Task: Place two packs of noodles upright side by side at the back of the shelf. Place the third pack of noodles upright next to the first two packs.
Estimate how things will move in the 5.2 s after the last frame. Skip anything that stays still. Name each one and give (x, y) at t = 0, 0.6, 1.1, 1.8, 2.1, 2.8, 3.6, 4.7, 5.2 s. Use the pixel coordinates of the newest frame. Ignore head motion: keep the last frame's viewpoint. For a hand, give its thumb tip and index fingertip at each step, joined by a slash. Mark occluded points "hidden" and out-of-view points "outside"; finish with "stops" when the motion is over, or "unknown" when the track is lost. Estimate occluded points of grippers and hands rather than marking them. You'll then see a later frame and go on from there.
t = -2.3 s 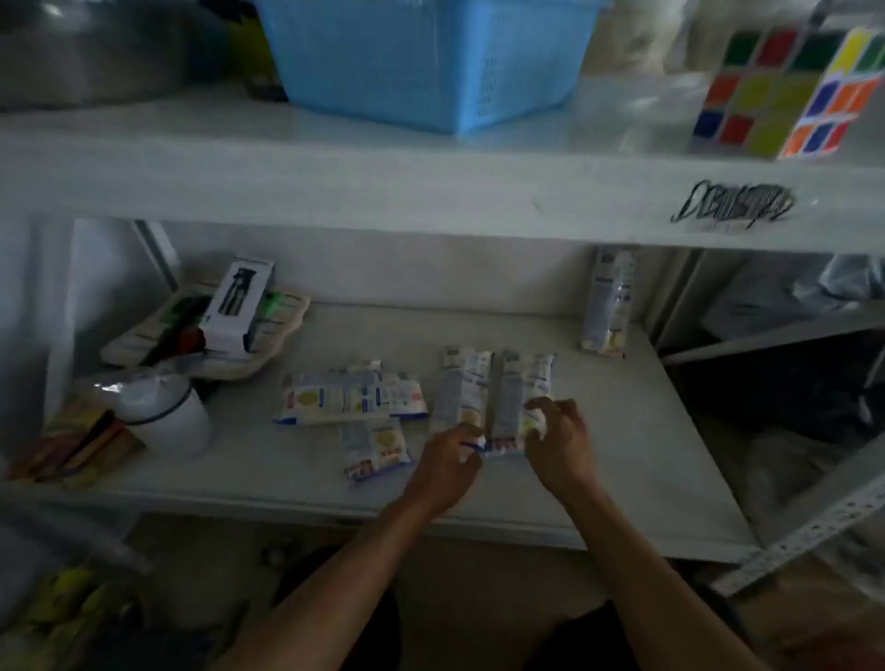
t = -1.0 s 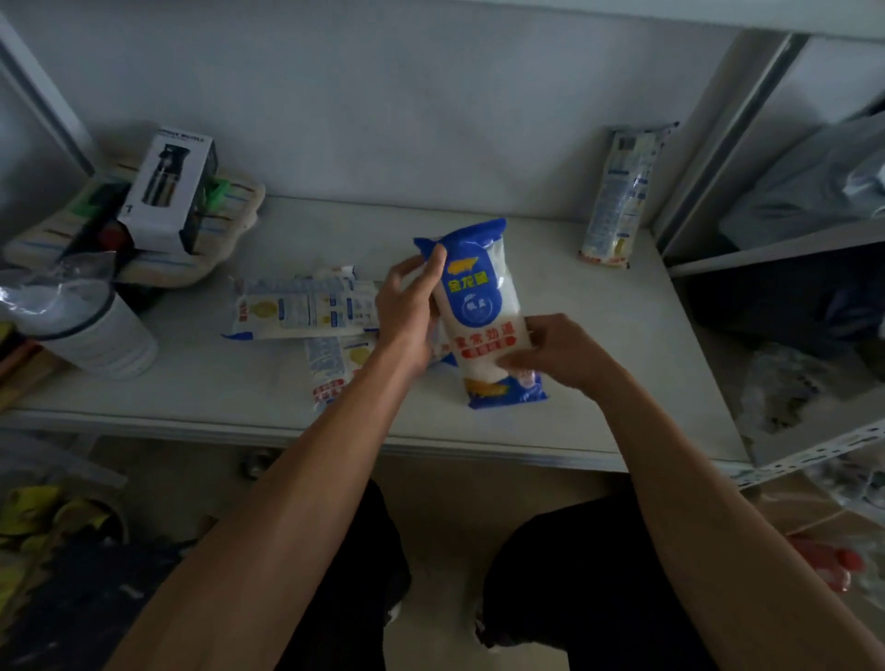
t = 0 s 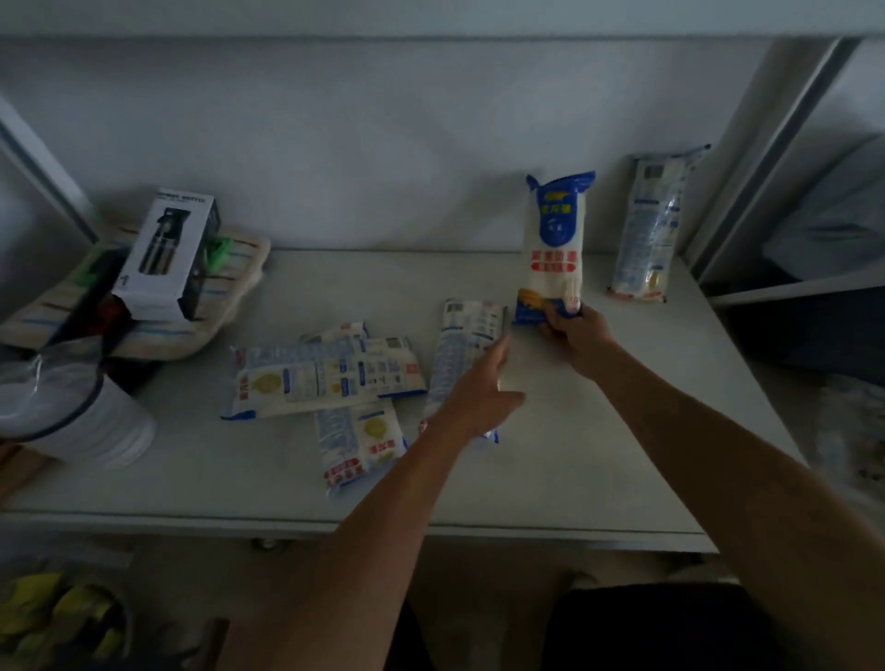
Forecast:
blue and white noodle pack: (555, 249) (556, 230) (558, 222) stops
blue and white noodle pack: (463, 362) (463, 362) (465, 365) (505, 369) (463, 344) (460, 306) (470, 223) stops
blue and white noodle pack: (325, 376) (325, 376) (325, 376) (325, 376) (325, 376) (325, 376) (325, 376) (317, 372) (362, 357)
left hand: (524, 403)/(507, 338) (512, 409)/(507, 349) (500, 387)/(485, 366) (511, 347)/(501, 361) (436, 283)/(437, 306) (475, 324)/(453, 305) (460, 388)/(451, 318) (390, 372)/(386, 344) (389, 305)/(379, 303)
right hand: (544, 314)/(552, 306) (544, 298)/(559, 290) (545, 317)/(552, 295) (497, 369)/(497, 317) (496, 356)/(514, 342) (477, 382)/(511, 362) (473, 277)/(504, 260) (455, 383)/(431, 335) (437, 358)/(446, 337)

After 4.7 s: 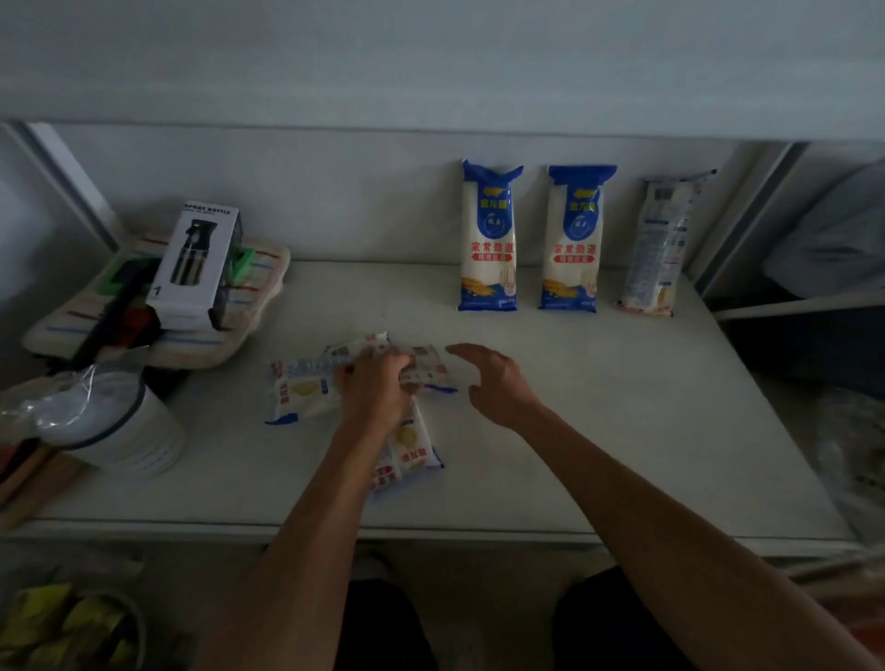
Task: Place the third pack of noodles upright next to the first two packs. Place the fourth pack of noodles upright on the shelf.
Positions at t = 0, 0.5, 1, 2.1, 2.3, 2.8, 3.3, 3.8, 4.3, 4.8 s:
blue and white noodle pack: (357, 382) (414, 367) (426, 332) (404, 245) (404, 242) (403, 242) (406, 235) stops
blue and white noodle pack: (402, 440) (402, 440) (402, 440) (402, 440) (402, 440) (367, 406) (358, 408) (388, 424) (404, 320) (393, 323)
left hand: (417, 382)/(412, 355) (426, 318)/(414, 316) (427, 337)/(409, 329) (419, 409)/(405, 349) (419, 410)/(403, 344) (418, 420)/(400, 349) (382, 405)/(348, 364) (394, 383)/(397, 364) (403, 358)/(398, 331) (373, 335)/(373, 326)
right hand: (479, 392)/(454, 346) (466, 369)/(474, 349) (458, 387)/(465, 375) (410, 286)/(417, 292) (412, 278)/(420, 284) (402, 328)/(401, 307) (398, 332)/(395, 315) (425, 377)/(424, 350) (426, 373)/(434, 368) (409, 391)/(412, 373)

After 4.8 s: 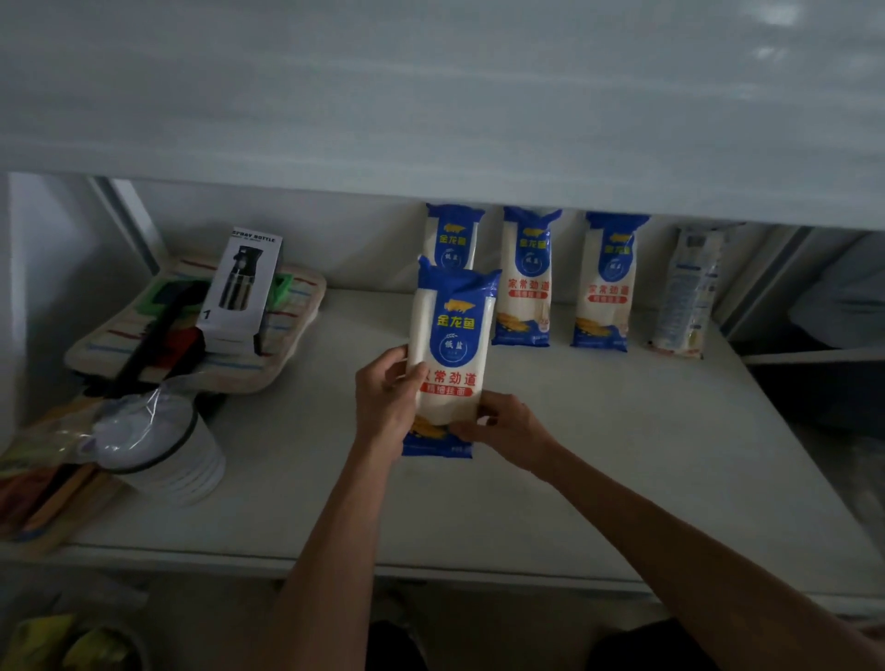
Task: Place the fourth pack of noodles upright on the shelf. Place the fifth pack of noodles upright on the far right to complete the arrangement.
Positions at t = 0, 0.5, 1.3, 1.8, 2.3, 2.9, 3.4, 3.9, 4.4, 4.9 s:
blue and white noodle pack: (448, 358) (378, 297) (368, 289) (367, 284) (365, 271) (371, 275) stops
blue and white noodle pack: (689, 292) (689, 292) (689, 292) (689, 292) (689, 292) (689, 292) (690, 297) (689, 307) (711, 390) (676, 396)
left hand: (426, 368)/(425, 360) (366, 392)/(357, 370) (370, 396)/(352, 368) (380, 400)/(359, 371) (373, 399)/(355, 366) (423, 411)/(410, 374) (579, 411)/(588, 365) (618, 430)/(619, 381) (700, 439)/(686, 373) (685, 348)/(666, 343)
right hand: (456, 426)/(456, 408) (392, 355)/(393, 345) (376, 339)/(399, 326) (370, 332)/(390, 318) (371, 329)/(392, 316) (475, 374)/(485, 364) (667, 336)/(712, 341) (661, 338)/(681, 335) (727, 388)/(719, 388) (692, 451)/(683, 418)

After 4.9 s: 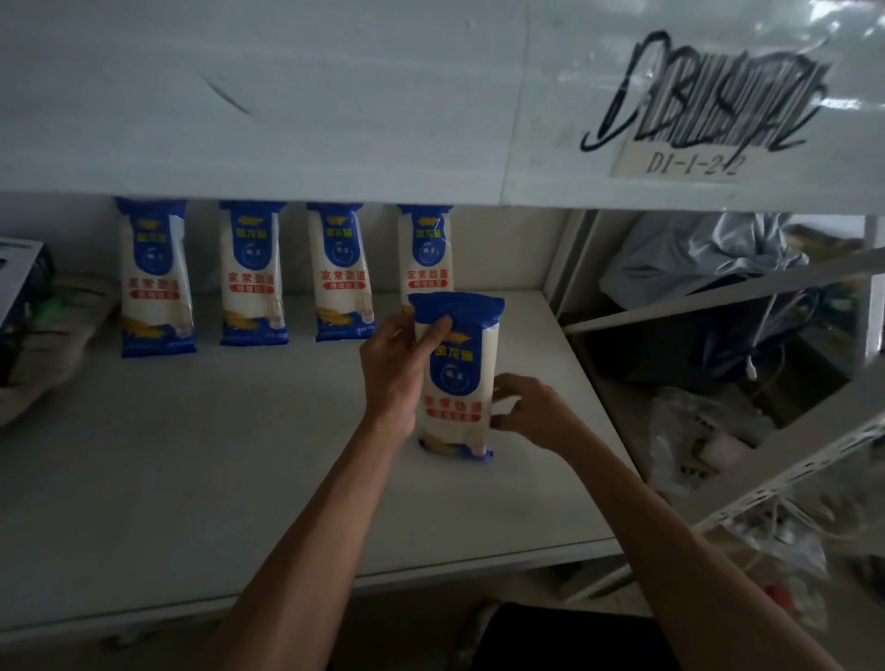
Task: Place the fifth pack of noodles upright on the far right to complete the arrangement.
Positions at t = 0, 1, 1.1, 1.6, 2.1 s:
blue and white noodle pack: (458, 375) (495, 277) (491, 275) (494, 277) (506, 266)
left hand: (444, 327)/(431, 324) (394, 397)/(399, 383) (403, 401)/(409, 387) (405, 413)/(401, 385) (398, 426)/(397, 392)
right hand: (487, 425)/(483, 394) (502, 305)/(502, 308) (510, 304)/(517, 301) (477, 361)/(471, 319) (474, 350)/(472, 312)

